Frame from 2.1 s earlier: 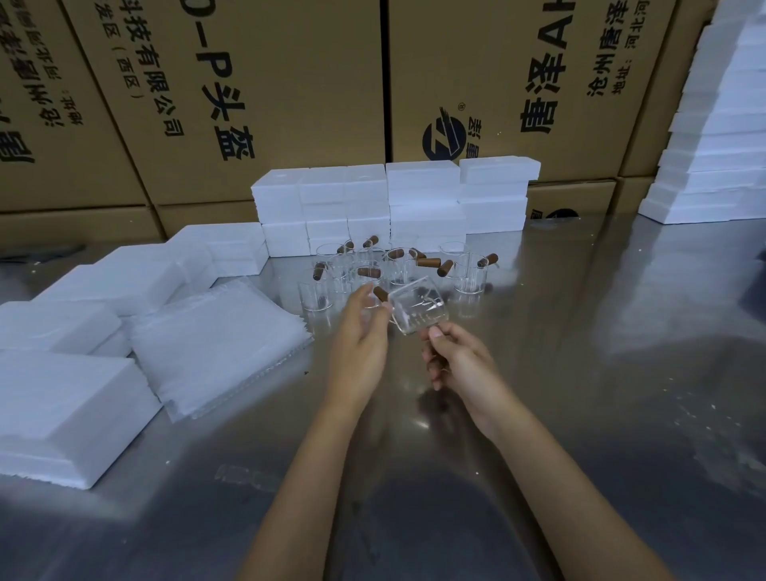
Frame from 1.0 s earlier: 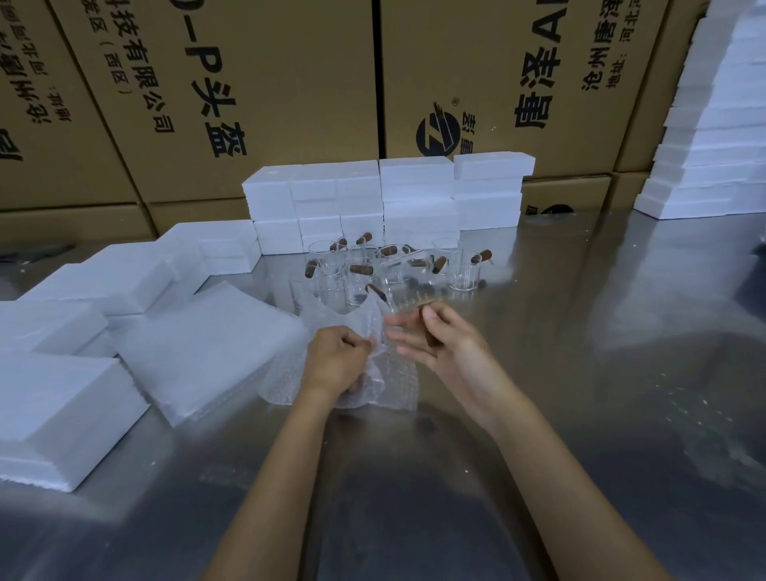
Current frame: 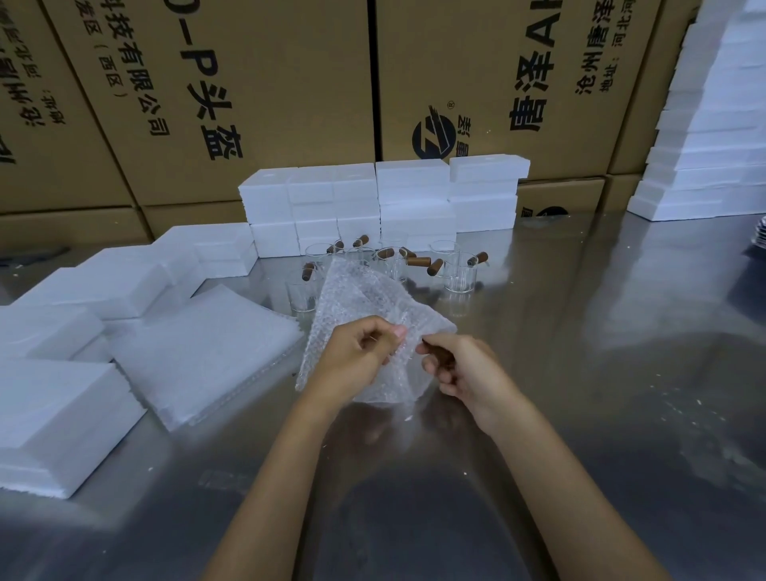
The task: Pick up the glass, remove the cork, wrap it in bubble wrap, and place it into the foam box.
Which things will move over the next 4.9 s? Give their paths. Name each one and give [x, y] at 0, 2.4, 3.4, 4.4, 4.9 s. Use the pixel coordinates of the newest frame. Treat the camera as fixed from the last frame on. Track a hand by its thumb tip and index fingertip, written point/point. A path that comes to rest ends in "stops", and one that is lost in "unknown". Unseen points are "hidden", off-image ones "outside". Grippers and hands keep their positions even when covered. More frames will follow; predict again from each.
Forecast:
glass cup with wooden handle: [401, 329] hidden [397, 342] [401, 331] [408, 347]
bubble wrap bag: [371, 329] [421, 341] [420, 354] [421, 298] [427, 325]
left hand: [401, 327]/[402, 342] [377, 292]/[382, 295] [385, 300]/[359, 289] [389, 312]/[394, 298] [410, 364]/[404, 325]

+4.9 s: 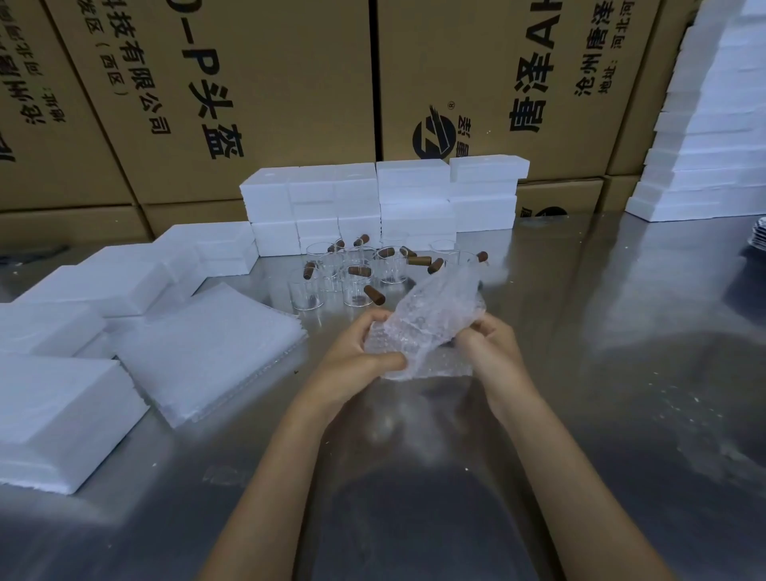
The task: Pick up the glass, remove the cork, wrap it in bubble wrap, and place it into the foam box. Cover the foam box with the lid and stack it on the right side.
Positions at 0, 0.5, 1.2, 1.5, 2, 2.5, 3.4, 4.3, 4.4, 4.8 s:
glass cup with wooden handle: [409, 345] [400, 358] [403, 363] [395, 366] [395, 362] stops
bubble wrap bag: [429, 323] [400, 328] [403, 357] [395, 364] [395, 355] stops
white foam box base: [419, 242] [419, 242] [419, 242] [419, 242] [419, 242] [419, 242] [419, 242] [424, 229] [429, 223] [460, 205]
white foam box lid: [418, 219] [418, 219] [418, 219] [418, 219] [418, 219] [418, 219] [418, 219] [424, 206] [429, 199] [461, 167]
left hand: [412, 362]/[406, 323] [398, 332]/[384, 350] [386, 348]/[398, 367] [389, 352]/[402, 361] [407, 374]/[400, 363] [417, 379]/[411, 372] [366, 263]/[366, 246] [393, 213]/[388, 220] [400, 207]/[392, 216] [423, 170]/[411, 176]
right hand: [445, 324]/[435, 321] [433, 315]/[432, 296] [435, 343]/[408, 335] [421, 361]/[392, 347] [429, 358]/[397, 321] [423, 369]/[397, 359] [458, 269]/[458, 251] [452, 209]/[457, 214] [458, 198]/[465, 208] [498, 162]/[502, 177]

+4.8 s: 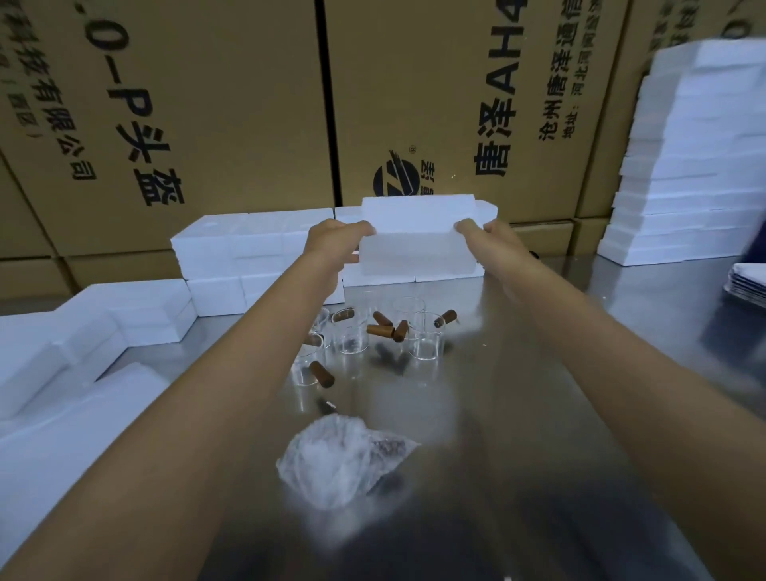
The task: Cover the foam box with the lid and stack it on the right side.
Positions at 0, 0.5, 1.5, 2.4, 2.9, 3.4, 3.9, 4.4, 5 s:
glass cup with wooden handle: [332, 465] [332, 465] [331, 457] [349, 473] [354, 475] [336, 479] hidden hidden hidden
bubble wrap bag: [339, 460] [339, 460] [334, 455] [357, 466] [361, 468] [344, 472] hidden hidden hidden
white foam box base: [419, 266] [515, 490] [528, 496] [378, 556] [379, 556] [380, 570] outside stops
white foam box lid: [418, 224] [512, 419] [466, 397] [466, 397] [466, 397] [453, 388] [372, 488] stops
left hand: [375, 227]/[363, 232] [437, 429]/[429, 440] [381, 458]/[374, 402] [339, 539]/[354, 434] [350, 498]/[356, 432] [344, 517]/[332, 449] [255, 438]/[316, 417] [294, 462]/[313, 436] [298, 468]/[296, 431]
right hand: [460, 218]/[467, 233] [571, 408]/[597, 452] [532, 453]/[536, 396] outside/[417, 459] outside/[417, 455] [450, 430]/[478, 359] outside/[379, 427] [379, 573]/[366, 432] outside/[369, 431]

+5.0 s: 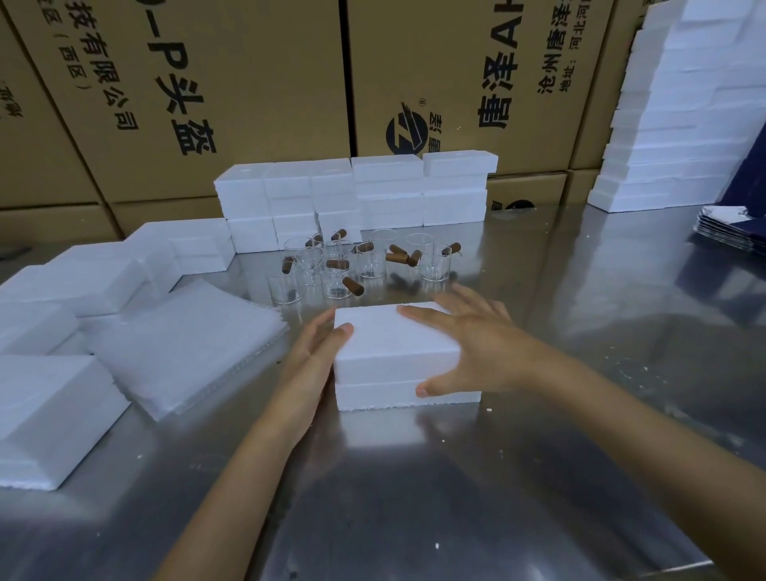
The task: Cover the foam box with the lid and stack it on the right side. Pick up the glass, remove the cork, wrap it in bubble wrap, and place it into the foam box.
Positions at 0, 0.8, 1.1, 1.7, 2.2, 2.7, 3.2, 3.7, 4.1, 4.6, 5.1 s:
white foam box base: [407, 391] [526, 321] [565, 284] [583, 276] stops
white foam box lid: [403, 340] [526, 289] [565, 258] [585, 246] stops
white foam box base: [455, 183] [455, 183] [455, 183] [455, 183] [455, 183] [456, 183] [460, 168] [483, 175] [439, 271] [406, 376] [399, 359]
white foam box lid: [460, 163] [460, 163] [460, 163] [460, 163] [460, 163] [460, 164] [478, 146] [506, 134] [460, 232] [435, 327] [439, 307]
left hand: [353, 324]/[346, 308] [433, 306]/[445, 308] [420, 302]/[430, 302] [422, 271]/[439, 266] [428, 201]/[427, 188] [436, 192]/[423, 172] [439, 174]/[442, 166] [450, 184]/[452, 176] [396, 288]/[402, 284] [324, 373]/[332, 348] [339, 347]/[340, 314]
right hand: [418, 390]/[401, 302] [475, 333]/[497, 298] [523, 293]/[540, 257] [483, 262]/[489, 233] [478, 203]/[501, 198] [466, 175]/[481, 177] [480, 165]/[491, 170] [508, 163]/[513, 165] [469, 258]/[484, 266] [494, 350]/[519, 345] [469, 339]/[464, 286]

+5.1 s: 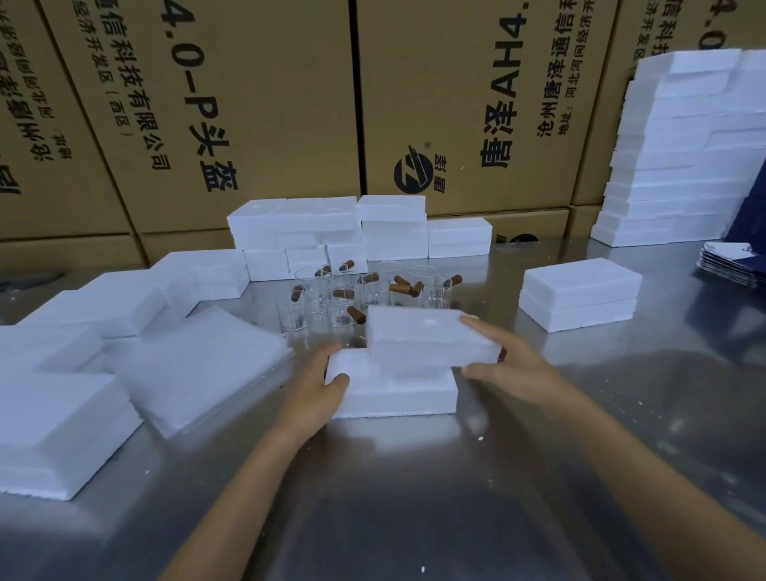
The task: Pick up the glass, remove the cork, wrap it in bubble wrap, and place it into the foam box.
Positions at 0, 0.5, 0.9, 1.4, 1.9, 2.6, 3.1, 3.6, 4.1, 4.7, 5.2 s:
white foam box base: [393, 386] [382, 370] stops
white foam box lid: [431, 337] [457, 330] [473, 329] stops
glass cup with wooden handle: [342, 310] [342, 310] [345, 312] [352, 312] [375, 304] [376, 304] [396, 308] [394, 310] [389, 311] [394, 309] [391, 321]
left hand: [339, 373]/[342, 341] [331, 338]/[338, 346] [309, 333]/[322, 325] [355, 333]/[334, 281] [389, 316]/[361, 280] [376, 329]/[345, 274] [391, 326]/[358, 275] [377, 328]/[361, 284] [385, 332]/[370, 288] [389, 332]/[365, 285] [385, 344]/[370, 290]
right hand: [463, 368]/[459, 318] [467, 324]/[468, 302] [343, 317]/[355, 309] [382, 293]/[376, 292] [377, 313]/[412, 270] [362, 317]/[393, 285] [395, 308]/[384, 305] [366, 315]/[401, 284] [393, 311]/[375, 309] [397, 313]/[387, 305] [425, 298]/[418, 308]

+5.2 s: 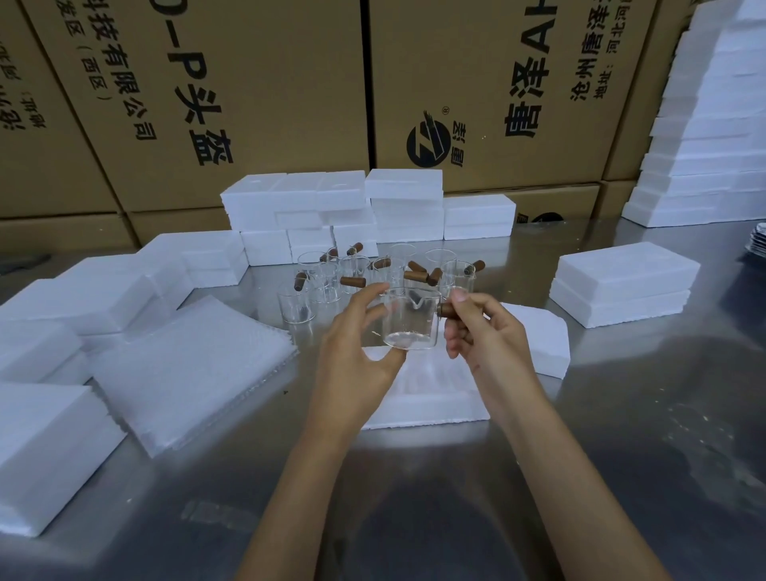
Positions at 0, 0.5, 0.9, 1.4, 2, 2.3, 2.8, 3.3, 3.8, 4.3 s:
glass cup with wooden handle: [409, 317] [402, 305] [403, 298] [392, 305] [404, 294] [436, 279] [434, 282] [422, 284] [380, 301] [437, 319]
bubble wrap bag: [190, 369] [190, 369] [190, 369] [190, 369] [190, 369] [188, 362] [192, 350] [213, 345] [374, 308] [386, 270]
left hand: [405, 348]/[389, 286] [402, 337]/[379, 283] [412, 328]/[386, 291] [424, 320]/[372, 284] [409, 321]/[372, 274] [232, 359]/[217, 346] [247, 355]/[232, 357] [248, 317]/[247, 328] [338, 302]/[350, 308] [390, 326]/[397, 320]
right hand: [454, 294]/[445, 305] [442, 304]/[435, 301] [440, 304]/[433, 300] [429, 311]/[411, 334] [427, 310]/[409, 332] [453, 308]/[435, 317] [454, 310]/[436, 319] [441, 311]/[424, 321] [404, 325]/[399, 327] [437, 309]/[433, 316]

